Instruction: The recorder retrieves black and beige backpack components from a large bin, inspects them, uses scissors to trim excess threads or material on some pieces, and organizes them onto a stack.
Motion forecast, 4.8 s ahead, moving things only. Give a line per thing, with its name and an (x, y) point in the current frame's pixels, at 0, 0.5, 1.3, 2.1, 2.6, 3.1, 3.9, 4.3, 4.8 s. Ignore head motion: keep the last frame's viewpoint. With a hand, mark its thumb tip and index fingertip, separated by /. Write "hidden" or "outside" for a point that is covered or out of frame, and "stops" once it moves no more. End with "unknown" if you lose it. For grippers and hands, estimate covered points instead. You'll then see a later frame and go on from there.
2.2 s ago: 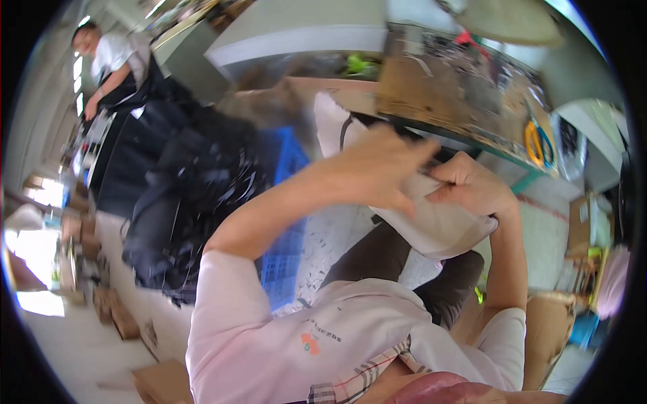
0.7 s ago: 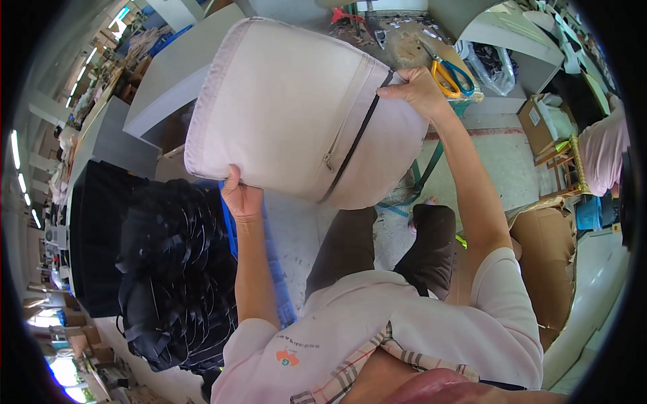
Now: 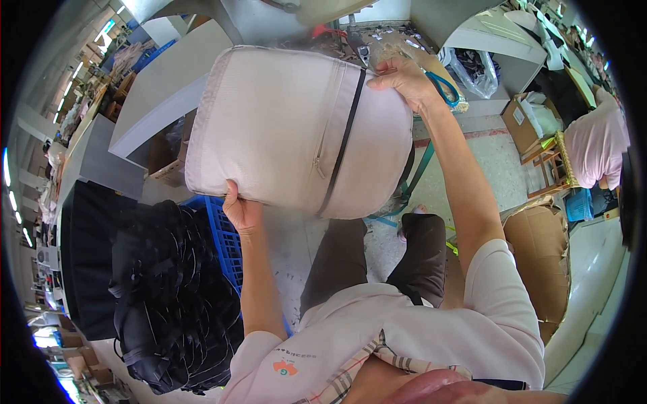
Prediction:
black and beige backpack panel: (300, 131) (301, 134) (246, 271) (137, 273) hidden hidden hidden hidden hidden
black and beige backpack panel: hidden hidden hidden hidden (495, 276) (479, 290) (496, 325) (536, 328) (427, 226)
left hand: (226, 183)/(230, 166) (234, 185)/(241, 168) (248, 264)/(244, 259) (127, 293)/(122, 287) (157, 289)/(147, 284) (263, 283)/(264, 278) (387, 251)/(389, 230) (491, 298)/(513, 284) (224, 179)/(215, 158)
right hand: (371, 85)/(374, 71) (385, 92)/(387, 80) (294, 302)/(279, 292) (417, 241)/(420, 227) (493, 272)/(496, 267) (468, 283)/(468, 281) (486, 313)/(487, 310) (501, 317)/(514, 311) (517, 293)/(530, 256)

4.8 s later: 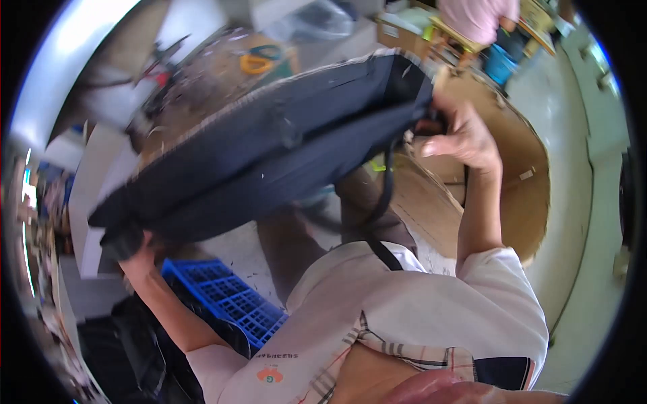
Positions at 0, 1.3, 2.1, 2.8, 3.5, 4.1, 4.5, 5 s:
black and beige backpack panel: (268, 151) (144, 160) (173, 175) (186, 155) (197, 232) (191, 166) (206, 155) (208, 163)
left hand: (142, 224)/(129, 214) (83, 177)/(79, 175) (131, 198)/(128, 191) (136, 166)/(139, 167) (129, 170)/(123, 158) (134, 126)/(123, 131) (149, 99)/(134, 104) (164, 111)/(126, 86)
right hand: (420, 145)/(408, 105) (208, 111)/(210, 111) (219, 161)/(213, 154) (221, 126)/(218, 128) (202, 220)/(200, 226) (250, 144)/(254, 145) (260, 115)/(265, 118) (265, 128)/(265, 128)

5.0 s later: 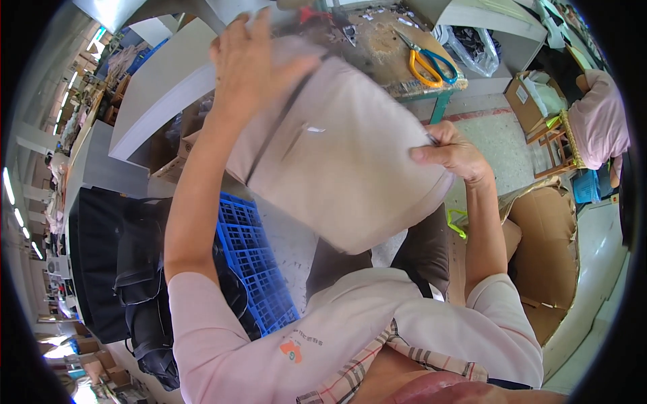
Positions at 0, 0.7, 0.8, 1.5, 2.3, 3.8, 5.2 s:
black and beige backpack panel: (329, 151) (198, 230) (199, 225) (288, 127) (295, 120) (291, 231) hidden
left hand: (302, 60)/(268, 5) (121, 265)/(124, 242) (121, 263)/(125, 240) (209, 170)/(209, 154) (225, 163)/(225, 148) (281, 198)/(296, 200) (238, 175)/(238, 173)
right hand: (411, 158)/(406, 151) (306, 296)/(291, 268) (304, 288)/(292, 267) (366, 85)/(365, 85) (370, 65)/(369, 66) (321, 244)/(316, 243) (496, 280)/(495, 281)

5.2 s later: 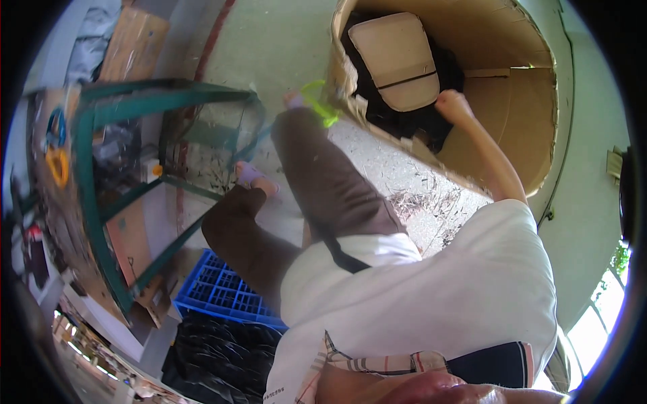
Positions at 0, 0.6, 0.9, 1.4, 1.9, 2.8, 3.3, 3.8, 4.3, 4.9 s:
black and beige backpack panel: (396, 63) (394, 46) (406, 53) (517, 149) (274, 221) (125, 300) (109, 294) (132, 302) (131, 291) (125, 268)
left hand: (170, 286)/(169, 281) (200, 296)/(197, 293) (224, 303)/(218, 300) (284, 223)/(237, 178) (167, 383)/(140, 380) (114, 379)/(112, 374) (99, 378)/(95, 372) (112, 372)/(101, 377) (119, 353)/(115, 345) (99, 337)/(98, 322)
right hand: (437, 101)/(438, 101) (370, 83)/(388, 64) (410, 92)/(408, 83) (478, 163)/(468, 149) (505, 379)/(549, 382) (103, 271)/(101, 263) (86, 253)/(85, 242) (107, 294)/(101, 287) (132, 302)/(120, 280) (106, 273)/(104, 258)

